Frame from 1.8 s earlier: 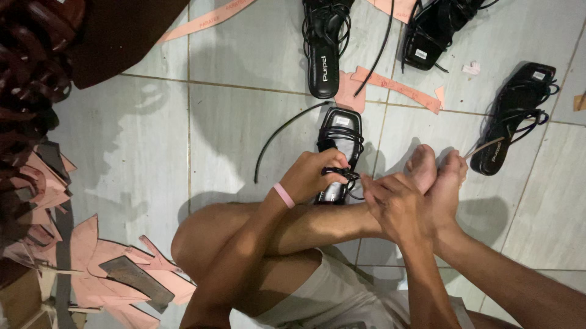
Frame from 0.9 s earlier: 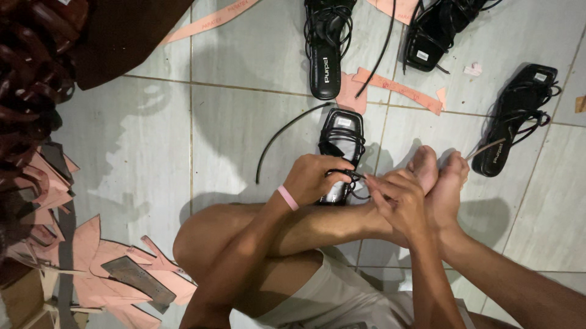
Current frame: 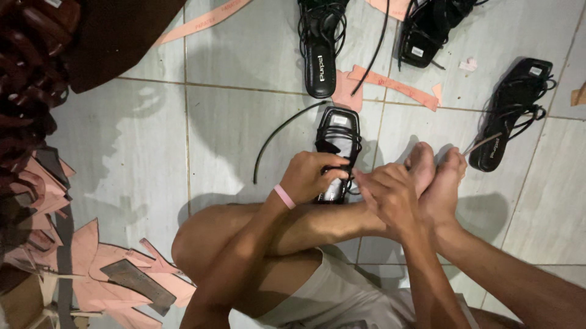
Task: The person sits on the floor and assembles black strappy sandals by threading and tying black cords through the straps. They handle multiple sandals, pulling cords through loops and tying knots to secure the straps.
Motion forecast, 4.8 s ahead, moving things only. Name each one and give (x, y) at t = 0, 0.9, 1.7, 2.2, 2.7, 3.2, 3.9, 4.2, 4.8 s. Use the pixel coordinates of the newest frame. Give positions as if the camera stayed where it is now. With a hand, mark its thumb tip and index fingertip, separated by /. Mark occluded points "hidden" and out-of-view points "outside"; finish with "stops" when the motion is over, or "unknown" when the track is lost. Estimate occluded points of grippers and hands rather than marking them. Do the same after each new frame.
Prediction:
left hand: (346, 175)/(346, 163) (341, 178)/(352, 160) (338, 170)/(343, 152) (328, 159)/(329, 152) (328, 184)/(342, 171) (329, 174)/(345, 159) (330, 160)/(339, 150) (331, 168)/(334, 165) (333, 177)/(342, 171)
right hand: (363, 186)/(358, 173) (359, 171)/(357, 161) (339, 180)/(347, 154) (347, 174)/(351, 159) (350, 175)/(352, 159) (363, 181)/(357, 163) (375, 196)/(366, 179) (371, 197)/(353, 188) (363, 183)/(359, 157)

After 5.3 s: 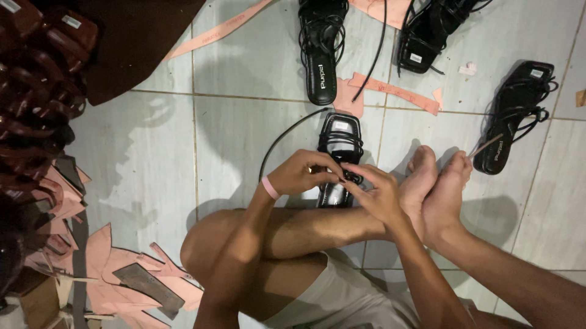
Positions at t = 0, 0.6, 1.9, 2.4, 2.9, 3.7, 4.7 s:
left hand: (336, 179)/(342, 177) (334, 177)/(333, 174) (343, 177)/(338, 165) (335, 180)/(341, 160) (341, 176)/(338, 161) (347, 183)/(337, 173) (343, 175)/(336, 170)
right hand: (346, 183)/(348, 163) (345, 180)/(347, 163) (345, 181)/(348, 165) (353, 193)/(351, 172) (354, 187)/(350, 170) (356, 175)/(353, 169) (361, 182)/(355, 175)

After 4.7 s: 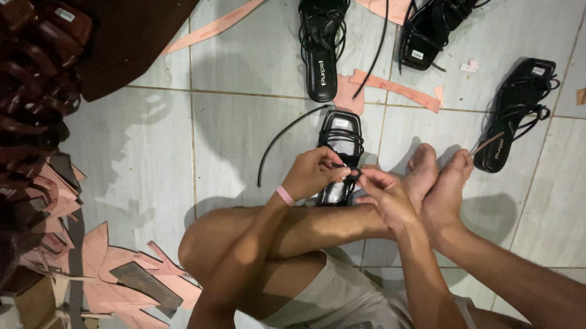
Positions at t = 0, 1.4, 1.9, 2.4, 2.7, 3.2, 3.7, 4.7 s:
left hand: (346, 172)/(338, 166) (343, 176)/(341, 171) (339, 165)/(337, 163) (343, 168)/(336, 170) (344, 170)/(337, 171) (342, 165)/(334, 168) (343, 166)/(334, 168) (336, 166)/(329, 152)
right hand: (363, 179)/(357, 172) (363, 172)/(358, 174) (357, 190)/(355, 175) (355, 182)/(362, 182) (355, 184)/(359, 178) (344, 172)/(349, 165) (343, 176)/(348, 167) (348, 184)/(345, 151)

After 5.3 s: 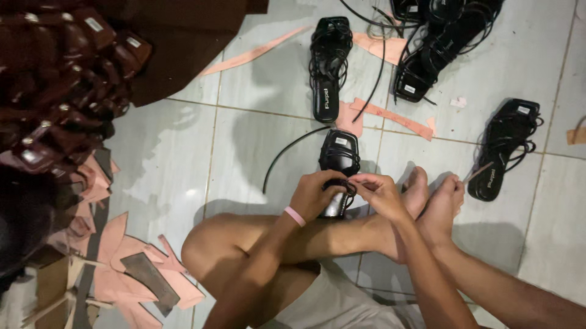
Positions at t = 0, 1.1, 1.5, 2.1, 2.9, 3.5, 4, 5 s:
left hand: (342, 188)/(344, 178) (349, 190)/(346, 178) (350, 190)/(348, 179) (342, 191)/(338, 163) (336, 177)/(334, 177) (348, 179)/(344, 180) (342, 174)/(337, 179) (355, 192)/(356, 174)
right hand: (355, 185)/(350, 180) (356, 187)/(358, 182) (355, 185)/(354, 180) (359, 193)/(359, 181) (341, 185)/(346, 180) (346, 188)/(355, 177) (343, 186)/(349, 176) (359, 197)/(357, 185)

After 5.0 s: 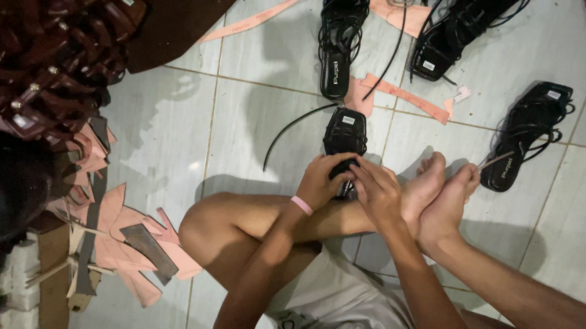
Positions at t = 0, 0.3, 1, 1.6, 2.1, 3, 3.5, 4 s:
black strappy sandal: (345, 148) (341, 149) (328, 146) (342, 143) (340, 143) (346, 149) stops
left hand: (351, 174)/(354, 154) (353, 167)/(354, 156) (346, 165)/(349, 156) (342, 171)/(343, 154) (350, 173)/(348, 159) (347, 168)/(339, 157) (350, 171)/(341, 142) (344, 171)/(338, 149)
right hand: (356, 179)/(354, 166) (364, 173)/(361, 166) (358, 179)/(352, 172) (364, 171)/(360, 162) (360, 169)/(356, 161) (363, 171)/(362, 159) (352, 179)/(354, 152) (363, 174)/(368, 152)

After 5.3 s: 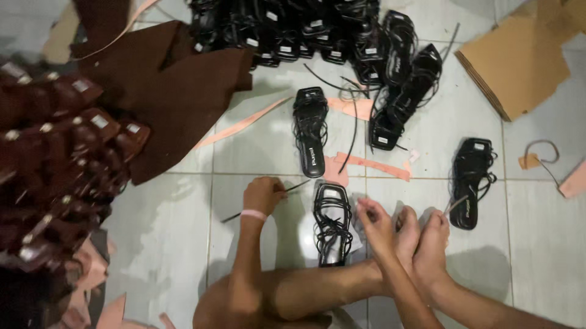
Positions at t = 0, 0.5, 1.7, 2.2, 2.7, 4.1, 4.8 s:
black cord: (355, 128) (351, 141) (369, 171) (357, 200) (341, 236) (335, 182) (354, 230)
left hand: (285, 195)/(281, 192) (282, 195)/(282, 182) (345, 217)/(342, 213) (325, 200)/(332, 194) (320, 189)/(324, 185) (335, 222)/(334, 220) (336, 213)/(338, 210)
right hand: (359, 210)/(358, 203) (350, 173)/(356, 168) (352, 194)/(354, 196) (394, 197)/(353, 214) (366, 268)/(354, 249) (338, 196)/(338, 190) (351, 232)/(351, 224)

